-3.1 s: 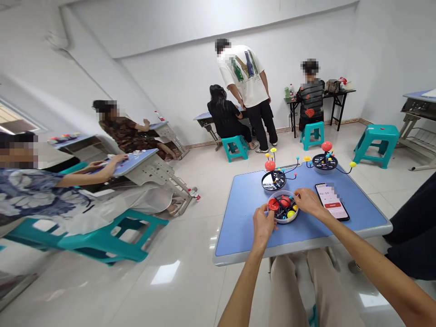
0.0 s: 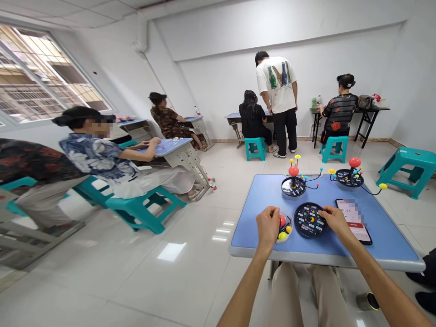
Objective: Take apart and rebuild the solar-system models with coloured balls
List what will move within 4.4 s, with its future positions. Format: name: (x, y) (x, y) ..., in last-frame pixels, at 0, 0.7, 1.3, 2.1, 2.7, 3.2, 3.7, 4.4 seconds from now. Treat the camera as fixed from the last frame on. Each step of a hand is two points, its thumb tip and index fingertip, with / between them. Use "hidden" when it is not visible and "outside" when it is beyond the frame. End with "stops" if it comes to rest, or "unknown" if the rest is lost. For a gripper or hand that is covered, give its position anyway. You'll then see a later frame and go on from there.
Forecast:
clear round dish filled with coloured balls and rods: (282, 228) (274, 236) (277, 235) hidden hidden hidden hidden (279, 237)
black round printed base disc: (311, 220) (275, 219) (277, 215) (275, 234) (275, 232) (276, 232) (276, 232) (283, 213)
left hand: (278, 210)/(282, 216) (270, 242)/(273, 245) (264, 233)/(271, 235) (261, 231)/(263, 231) (262, 227)/(264, 229) (264, 230)/(265, 229) (263, 232)/(263, 228) (265, 231)/(267, 228)
right hand: (320, 211)/(318, 214) (285, 224)/(280, 227) (287, 221)/(280, 222) (274, 255)/(278, 217) (276, 253)/(276, 223) (278, 252)/(275, 225) (274, 256)/(277, 220) (285, 212)/(280, 216)

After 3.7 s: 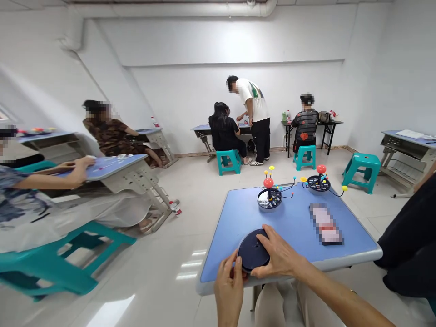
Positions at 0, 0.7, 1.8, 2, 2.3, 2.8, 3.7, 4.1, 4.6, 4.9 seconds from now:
clear round dish filled with coloured balls and rods: hidden (259, 257) (273, 240) (270, 241) (257, 237) (254, 245) (259, 254) (259, 254) (257, 251) (258, 250)
black round printed base disc: (255, 252) (260, 229) (278, 239) (281, 241) (275, 248) (279, 237) (266, 227) (270, 223) (282, 220) (285, 223)
left hand: (240, 256)/(240, 251) (242, 253)/(245, 250) (254, 240)/(259, 236) (251, 241)/(256, 236) (239, 240)/(243, 235) (235, 245)/(240, 241) (232, 250)/(234, 244) (243, 250)/(245, 248) (241, 252)/(245, 246) (242, 258)/(243, 249)
right hand: (254, 281)/(255, 238) (262, 228)/(258, 233) (286, 214)/(280, 222) (287, 215)/(281, 225) (284, 233)/(282, 234) (294, 224)/(291, 227) (282, 222)/(278, 226) (285, 220)/(281, 224) (298, 217)/(294, 221) (301, 220)/(297, 223)

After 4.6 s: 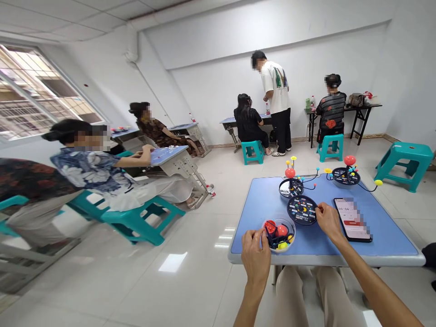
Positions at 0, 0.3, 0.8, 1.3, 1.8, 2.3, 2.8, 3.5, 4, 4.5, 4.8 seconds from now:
black round printed base disc: (302, 210) (305, 213) (306, 215) (289, 214) (277, 224) (278, 227) (274, 217) (279, 229) (275, 218) (280, 229) (279, 229)
left hand: (263, 233)/(266, 229) (264, 238)/(265, 230) (259, 241)/(260, 232) (253, 234)/(257, 228) (262, 227)/(261, 224) (263, 231)/(263, 229) (258, 230)/(258, 224) (263, 243)/(269, 232) (259, 230)/(260, 220) (264, 224)/(267, 229) (264, 224)/(267, 226)
right hand: (319, 208)/(315, 211) (322, 211)/(318, 214) (321, 212)/(319, 214) (307, 210)/(304, 213) (295, 216)/(293, 223) (295, 219)/(293, 225) (293, 214)/(289, 214) (291, 219)/(285, 218) (282, 212)/(279, 209) (291, 213)/(289, 217) (291, 214)/(288, 219)

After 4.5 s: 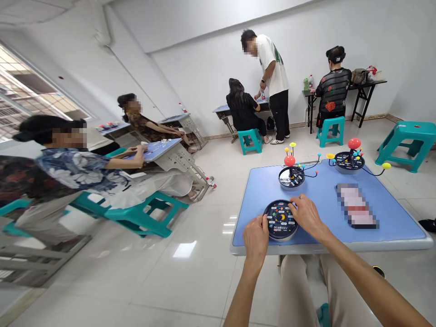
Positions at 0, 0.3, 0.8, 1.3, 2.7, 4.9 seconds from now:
clear round dish filled with coloured balls and rods: (281, 233) (281, 232) (282, 231) (282, 233) (280, 229) (264, 199)
black round printed base disc: (281, 220) (280, 220) (281, 221) (280, 225) (279, 214) (263, 193)
left hand: (264, 216)/(267, 220) (263, 217)/(267, 218) (263, 219)/(266, 217) (262, 221)/(263, 217) (283, 229)/(260, 209) (268, 199)/(250, 188)
right hand: (291, 204)/(289, 208) (291, 205)/(289, 209) (291, 206)/(290, 211) (289, 207)/(287, 210) (310, 213)/(303, 215) (295, 190)/(294, 180)

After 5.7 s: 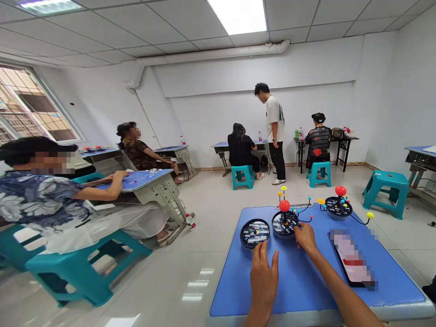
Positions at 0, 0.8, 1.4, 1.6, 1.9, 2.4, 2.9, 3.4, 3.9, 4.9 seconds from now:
solar-system model with black base and planet arms: (285, 223) (297, 252) (297, 252) (297, 249) (295, 251) (296, 250) (296, 250) (296, 247) (296, 247) (246, 302)
empty clear round dish: (285, 234) (298, 265) (298, 266) (298, 264) (297, 266) (298, 265) hidden hidden hidden (296, 258)
red sun ball: (284, 205) (296, 231) (295, 230) (295, 229) (292, 230) (294, 228) (294, 231) (293, 226) (294, 225) (246, 276)
left hand: (273, 251)/(266, 240) (302, 273)/(279, 242) (308, 272)/(279, 238) (306, 267)/(278, 236) (305, 267)/(279, 236) (306, 270)/(275, 237) (298, 269)/(277, 238) (301, 268)/(278, 237) (300, 264)/(285, 238) (248, 324)/(229, 297)
right hand: (295, 226)/(294, 230) (310, 248)/(314, 254) (311, 245)/(312, 250) (312, 246)/(309, 252) (313, 246)/(309, 252) (314, 249)/(311, 254) (300, 267)/(298, 275) (303, 264)/(296, 269) (304, 265)/(296, 269) outside

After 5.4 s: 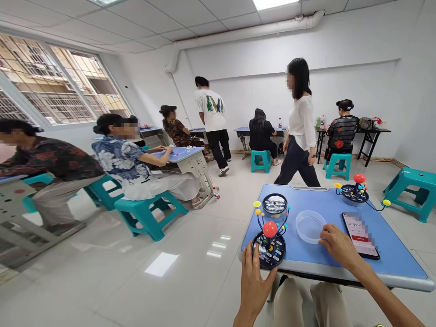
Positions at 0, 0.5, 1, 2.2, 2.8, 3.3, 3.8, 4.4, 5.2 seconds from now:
solar-system model with black base and planet arms: (269, 249) (289, 236) (307, 224) (310, 225) (308, 223) stops
empty clear round dish: (311, 226) (314, 243) (274, 229) stops
red sun ball: (270, 229) (290, 219) (308, 209) (308, 207) (308, 205) (309, 193) (286, 213) (270, 228) (266, 227)
right hand: (320, 234)/(322, 240) (335, 270)/(328, 268) (280, 241)/(282, 247) (307, 211)/(306, 207) (310, 209)/(306, 205) (306, 190)/(304, 195) (284, 217)/(280, 212) (266, 237)/(267, 225) (266, 232)/(265, 224)

